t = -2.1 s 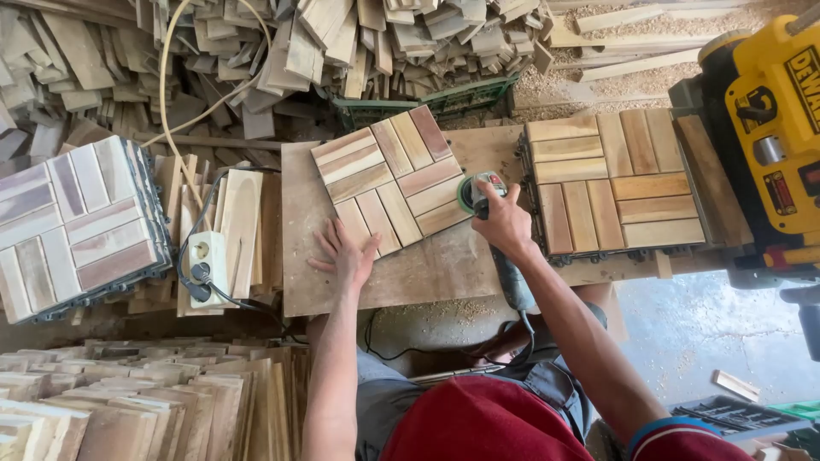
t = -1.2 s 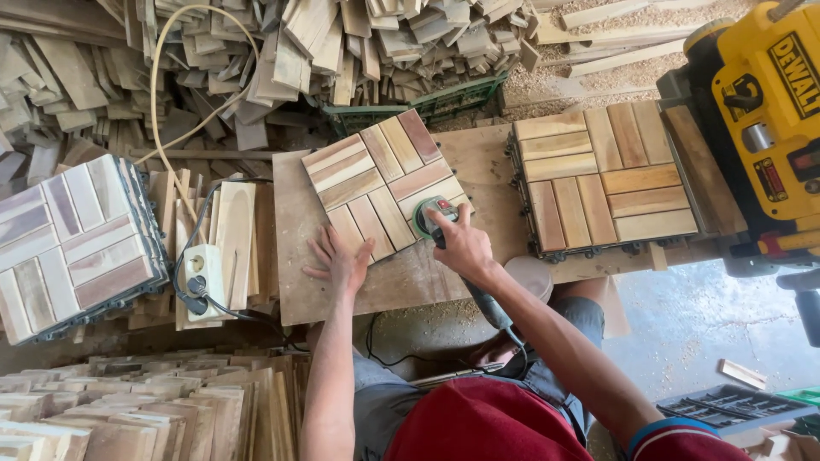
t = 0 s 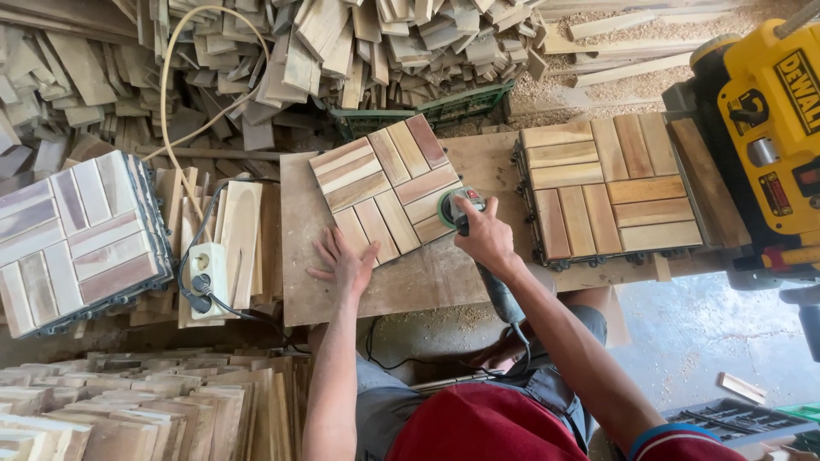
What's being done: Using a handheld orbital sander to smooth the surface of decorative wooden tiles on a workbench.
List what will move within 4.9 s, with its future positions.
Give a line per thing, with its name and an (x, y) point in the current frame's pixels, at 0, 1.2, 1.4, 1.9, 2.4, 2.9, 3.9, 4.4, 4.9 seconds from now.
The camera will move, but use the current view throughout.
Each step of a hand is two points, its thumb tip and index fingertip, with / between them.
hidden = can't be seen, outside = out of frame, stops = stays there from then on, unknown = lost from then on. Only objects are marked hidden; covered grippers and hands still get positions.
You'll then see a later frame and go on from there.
handheld electric sander with green disc: (484, 252) (463, 262) (459, 264) (462, 255) (472, 249) (451, 258) (494, 239) (486, 256) (464, 267)
right hand: (461, 239)/(457, 203) (439, 254)/(429, 215) (434, 255)/(424, 217) (437, 246)/(429, 208) (449, 239)/(442, 202) (426, 252)/(416, 214) (474, 225)/(474, 188) (462, 245)/(460, 206) (440, 260)/(431, 221)

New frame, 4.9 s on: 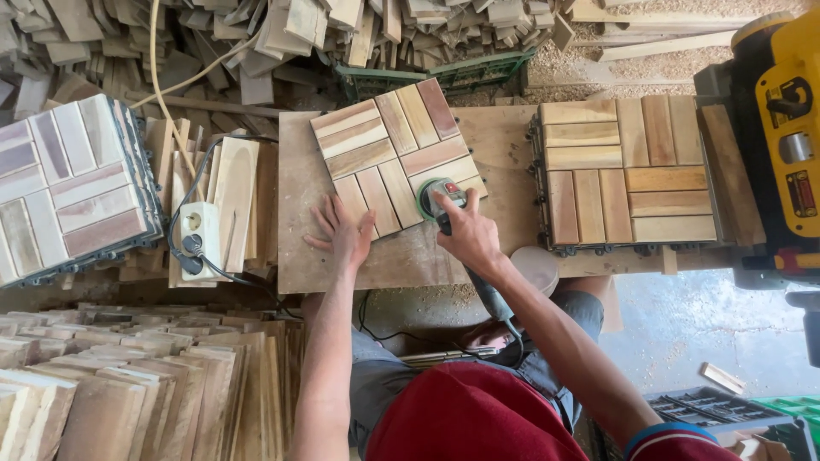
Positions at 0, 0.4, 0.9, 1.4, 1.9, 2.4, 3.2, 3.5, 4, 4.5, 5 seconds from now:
handheld electric sander with green disc: (468, 247) (498, 232) (479, 237) (480, 233) (491, 234) (494, 233) (504, 236) (505, 237) (503, 235) (477, 231) (492, 226)
right hand: (443, 238)/(437, 196) (476, 217)/(477, 176) (456, 222)/(453, 184) (458, 220)/(455, 180) (468, 220)/(469, 179) (471, 218)/(472, 178) (482, 218)/(484, 180) (484, 219)/(487, 179) (482, 218)/(484, 179) (453, 218)/(450, 177) (470, 212)/(469, 171)

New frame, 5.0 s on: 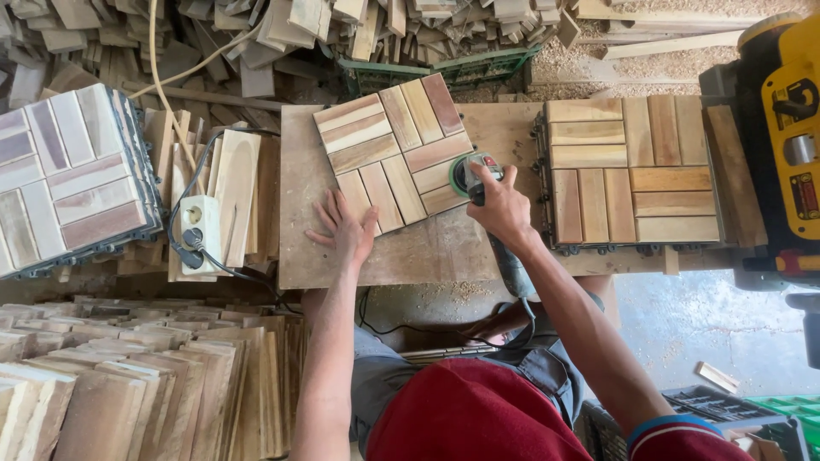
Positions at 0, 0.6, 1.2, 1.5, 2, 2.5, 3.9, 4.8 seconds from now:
handheld electric sander with green disc: (496, 223) (515, 224) (479, 231) (484, 231) (502, 229) (496, 230) (505, 226) (461, 234)
right hand: (474, 208)/(474, 167) (493, 204)/(499, 165) (456, 219)/(453, 178) (461, 216)/(458, 175) (480, 211)/(483, 170) (474, 213)/(475, 171) (480, 210)/(482, 170) (437, 224)/(426, 184)

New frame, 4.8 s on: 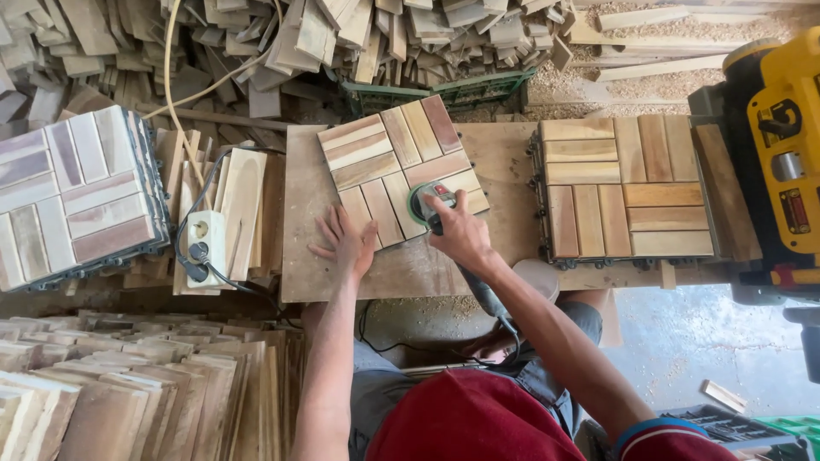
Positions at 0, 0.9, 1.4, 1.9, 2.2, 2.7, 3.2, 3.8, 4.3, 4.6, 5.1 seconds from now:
handheld electric sander with green disc: (460, 247) (460, 242) (498, 228) (455, 234) (456, 227) (465, 212) (455, 207) (441, 214) (470, 202) (484, 202) (431, 214)
right hand: (436, 238)/(426, 199) (435, 231)/(430, 192) (477, 210)/(480, 172) (431, 224)/(423, 186) (433, 215)/(426, 175) (443, 199)/(441, 162) (432, 195)/(426, 156) (419, 206)/(411, 166) (448, 190)/(446, 153) (462, 187)/(464, 147) (410, 204)/(399, 164)

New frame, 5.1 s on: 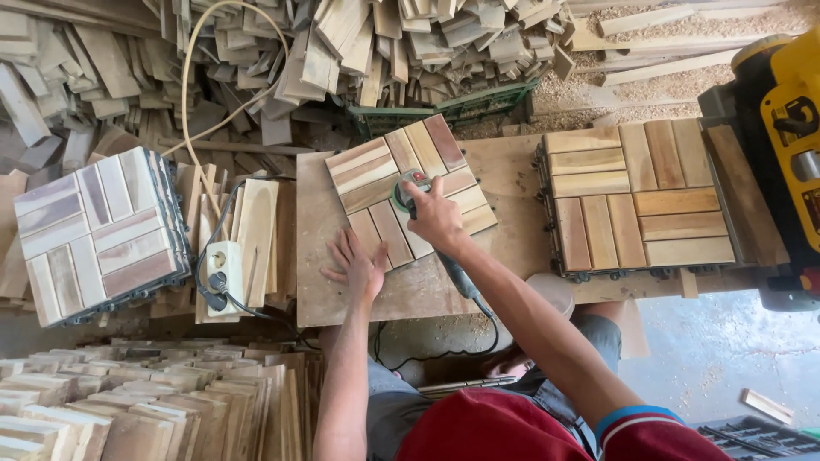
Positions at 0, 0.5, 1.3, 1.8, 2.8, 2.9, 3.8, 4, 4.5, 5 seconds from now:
handheld electric sander with green disc: (438, 233) (485, 218) (434, 233) (475, 217) (516, 243) (512, 252) (506, 247) (482, 260) (494, 258) (482, 260)
right hand: (417, 225)/(404, 186) (462, 205)/(461, 166) (411, 225)/(398, 188) (450, 205)/(446, 166) (492, 227)/(496, 187) (488, 236)/(489, 197) (485, 229)/(485, 191) (455, 246)/(450, 208) (468, 246)/(464, 208) (457, 245)/(453, 207)

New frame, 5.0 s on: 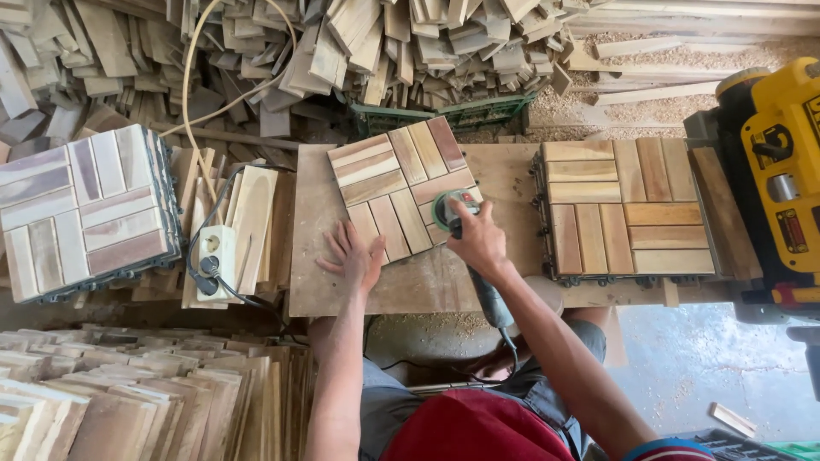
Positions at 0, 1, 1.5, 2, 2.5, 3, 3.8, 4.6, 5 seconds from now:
handheld electric sander with green disc: (478, 257) (489, 262) (497, 274) (506, 267) (480, 266) (488, 263) (499, 256) (512, 244) (476, 252)
right hand: (454, 241)/(452, 204) (466, 244)/(471, 207) (472, 255)/(474, 217) (484, 247)/(489, 211) (456, 252)/(452, 215) (463, 246)/(463, 211) (475, 235)/(479, 199) (489, 225)/(494, 188) (454, 235)/(453, 199)

